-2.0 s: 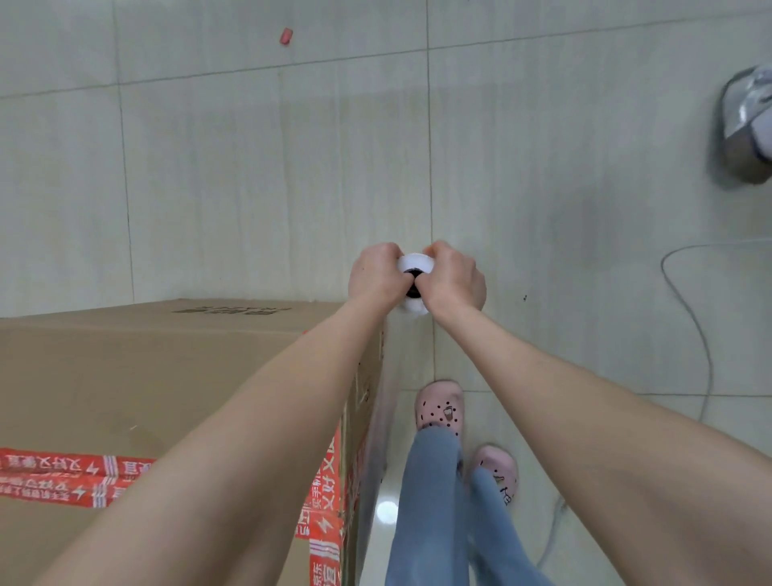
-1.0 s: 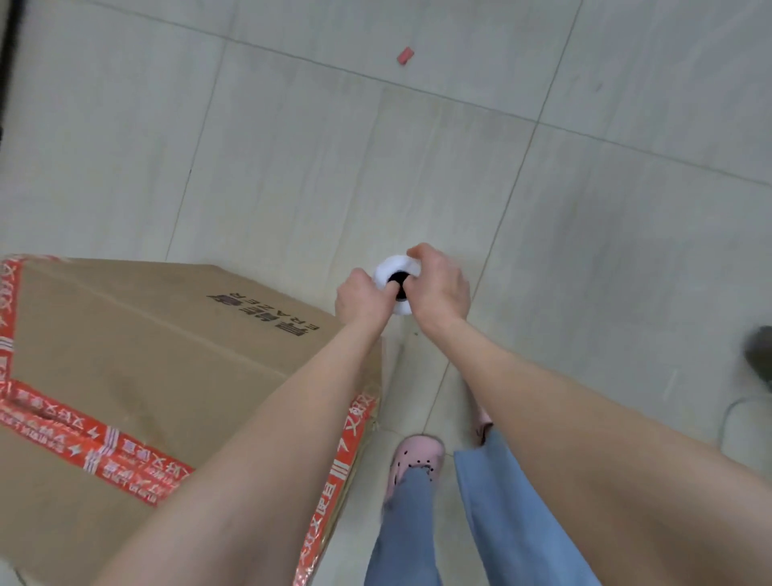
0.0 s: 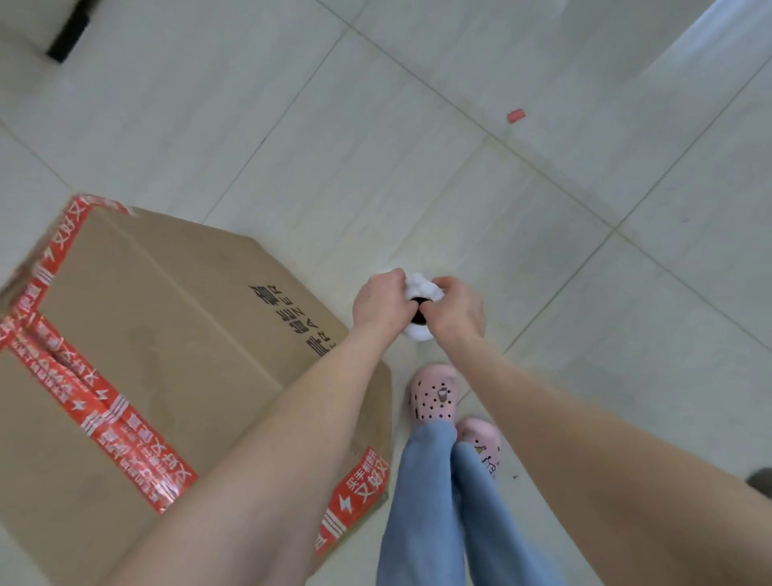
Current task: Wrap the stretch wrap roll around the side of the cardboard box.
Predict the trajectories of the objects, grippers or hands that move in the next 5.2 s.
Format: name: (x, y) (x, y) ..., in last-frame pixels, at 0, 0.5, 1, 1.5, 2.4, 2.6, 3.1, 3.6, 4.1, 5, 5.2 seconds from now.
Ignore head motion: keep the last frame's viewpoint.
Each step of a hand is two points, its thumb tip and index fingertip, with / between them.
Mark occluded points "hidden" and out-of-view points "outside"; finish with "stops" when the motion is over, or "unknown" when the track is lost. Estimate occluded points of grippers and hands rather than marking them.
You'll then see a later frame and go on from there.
stretch wrap roll: (420, 309) (396, 283) (370, 246) (340, 211) (284, 211) (275, 208) (236, 163) (220, 163) (177, 148) (137, 132) (113, 151)
left hand: (402, 297)/(399, 294) (383, 274)/(385, 241) (349, 239)/(354, 239) (327, 212)/(319, 205) (265, 209)/(259, 191) (253, 198)/(263, 170) (221, 166)/(210, 168) (200, 157)/(199, 137) (161, 149)/(164, 149) (118, 135)/(120, 137) (102, 157)/(101, 158)
right hand: (433, 300)/(430, 283) (400, 283)/(408, 259) (378, 236)/(377, 220) (342, 210)/(348, 199) (278, 208)/(290, 202) (270, 208)/(285, 200) (237, 149)/(235, 137) (216, 162)/(232, 152) (177, 135)/(187, 126) (134, 119)/(137, 123) (111, 137)/(116, 141)

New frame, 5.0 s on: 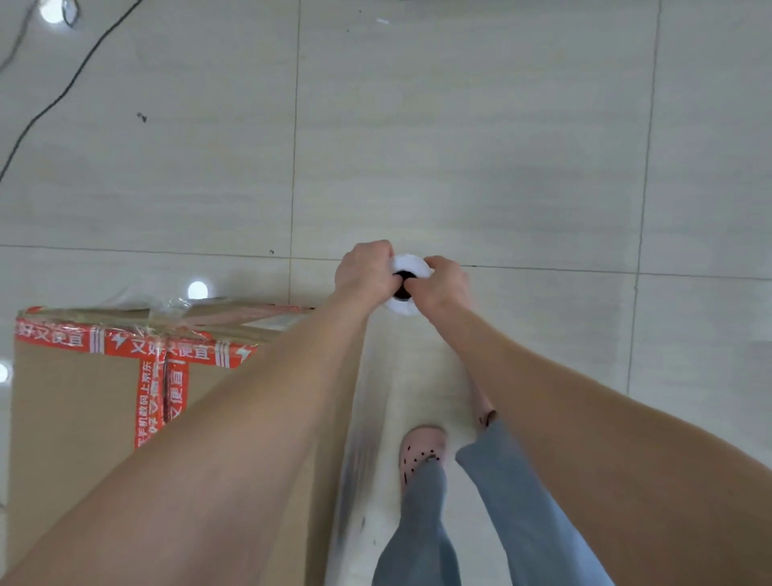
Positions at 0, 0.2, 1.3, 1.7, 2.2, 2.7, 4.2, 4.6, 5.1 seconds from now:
stretch wrap roll: (405, 285) (371, 272) (323, 229) (273, 208) (273, 220) (223, 206) (133, 217) (113, 225) (92, 252)
left hand: (389, 269)/(389, 264) (358, 262)/(356, 257) (310, 225)/(303, 225) (266, 213)/(258, 229) (257, 209)/(265, 186) (210, 209)/(205, 211) (124, 223)/(135, 243) (98, 228)/(104, 226) (79, 260)/(71, 263)
right hand: (416, 284)/(414, 275) (383, 271)/(382, 266) (323, 229)/(348, 196) (277, 198)/(280, 180) (273, 218)/(283, 201) (220, 189)/(215, 180) (124, 212)/(145, 197) (109, 219)/(115, 215) (84, 254)/(112, 240)

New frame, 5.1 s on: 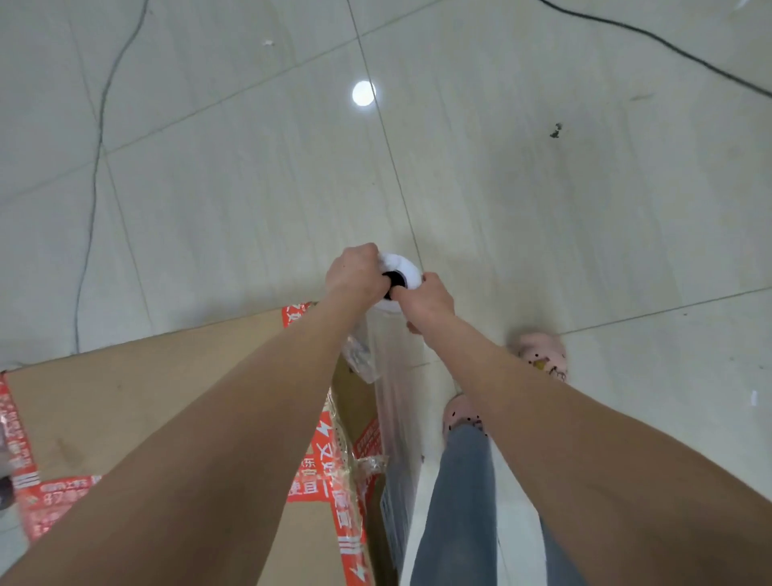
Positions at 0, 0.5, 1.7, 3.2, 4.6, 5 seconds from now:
stretch wrap roll: (394, 284) (375, 273) (311, 248) (221, 215) (126, 249) (115, 257)
left hand: (381, 276)/(374, 270) (359, 256)/(367, 254) (293, 245)/(290, 243) (199, 216)/(192, 197) (116, 262)/(114, 266) (101, 267)/(92, 267)
right hand: (390, 289)/(412, 281) (378, 265)/(392, 251) (314, 238)/(314, 221) (216, 215)/(223, 212) (117, 236)/(119, 229) (108, 250)/(115, 248)

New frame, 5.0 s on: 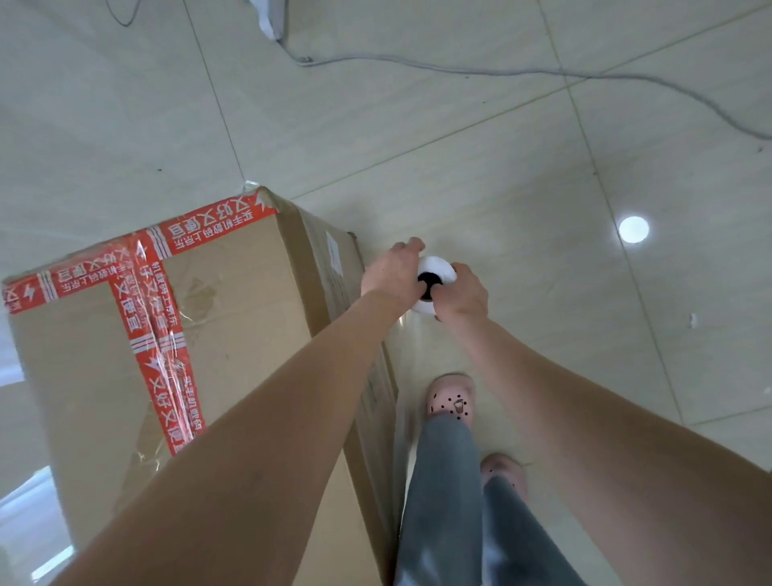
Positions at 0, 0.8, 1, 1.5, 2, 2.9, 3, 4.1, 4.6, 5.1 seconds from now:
stretch wrap roll: (431, 286) (386, 221) (389, 224) (382, 198) (372, 185) (325, 148) (316, 154) (273, 135) (249, 116) (207, 116)
left hand: (418, 276)/(417, 246) (376, 225)/(361, 230) (373, 216)/(363, 201) (359, 187)/(357, 181) (356, 177)/(356, 152) (313, 145)/(301, 143) (305, 150)/(292, 148) (258, 132)/(252, 128) (226, 113)/(233, 116) (197, 124)/(200, 144)
right hand: (439, 286)/(442, 272) (393, 217)/(418, 198) (391, 222)/(408, 213) (391, 185)/(391, 170) (374, 179)/(379, 167) (336, 128)/(337, 120) (325, 145)/(337, 132) (275, 122)/(276, 115) (246, 93)/(250, 98) (204, 104)/(211, 105)

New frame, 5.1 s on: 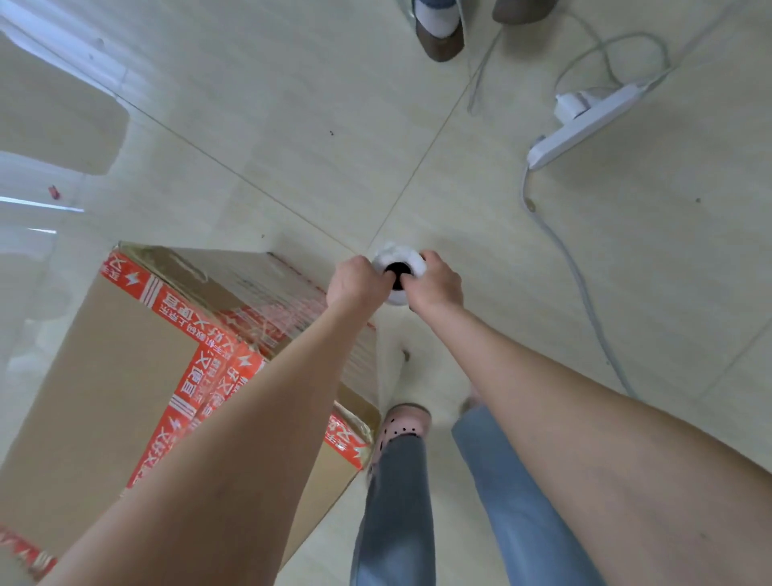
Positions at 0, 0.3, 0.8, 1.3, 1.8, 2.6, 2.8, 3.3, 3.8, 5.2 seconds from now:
stretch wrap roll: (398, 274) (400, 277) (371, 235) (339, 214) (321, 193) (268, 179) (261, 175) (191, 168) (191, 171) (73, 215)
left hand: (384, 273)/(370, 282) (384, 264)/(399, 243) (354, 230)/(350, 226) (323, 210)/(318, 202) (297, 187)/(298, 184) (245, 175)/(246, 162) (236, 170)/(240, 164) (184, 180)/(181, 190) (166, 168)/(172, 165) (71, 228)/(69, 236)
right hand: (406, 273)/(411, 264) (401, 272)/(397, 271) (381, 226)/(380, 210) (348, 209)/(349, 202) (325, 180)/(328, 167) (260, 178)/(274, 173) (256, 175)/(263, 166) (188, 140)/(184, 140) (188, 155)/(188, 148) (60, 197)/(61, 195)

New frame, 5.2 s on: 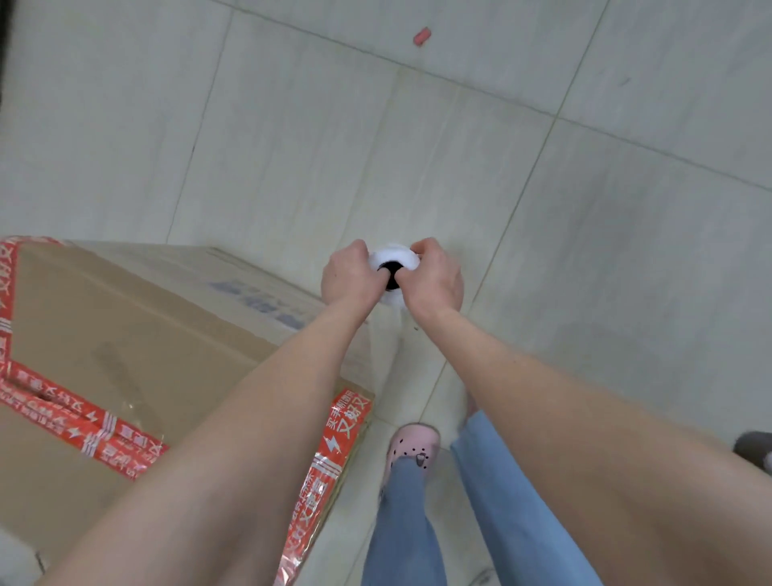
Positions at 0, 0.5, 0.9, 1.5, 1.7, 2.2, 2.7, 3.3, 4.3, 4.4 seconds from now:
stretch wrap roll: (392, 274) (377, 259) (352, 231) (294, 210) (288, 204) (233, 191) (237, 193) (168, 181) (109, 184) (108, 184)
left hand: (377, 268)/(366, 268) (361, 245)/(363, 221) (329, 220)/(328, 215) (274, 206)/(268, 190) (264, 191)/(267, 182) (220, 198)/(215, 210) (216, 184)/(218, 172) (157, 190)/(156, 202) (98, 193)/(96, 204) (93, 189)/(89, 192)
right hand: (410, 268)/(413, 249) (384, 256)/(388, 247) (360, 217)/(361, 200) (296, 200)/(303, 186) (286, 191)/(291, 177) (232, 177)/(241, 160) (231, 186)/(235, 179) (165, 167)/(172, 155) (100, 174)/(107, 162) (99, 174)/(104, 162)

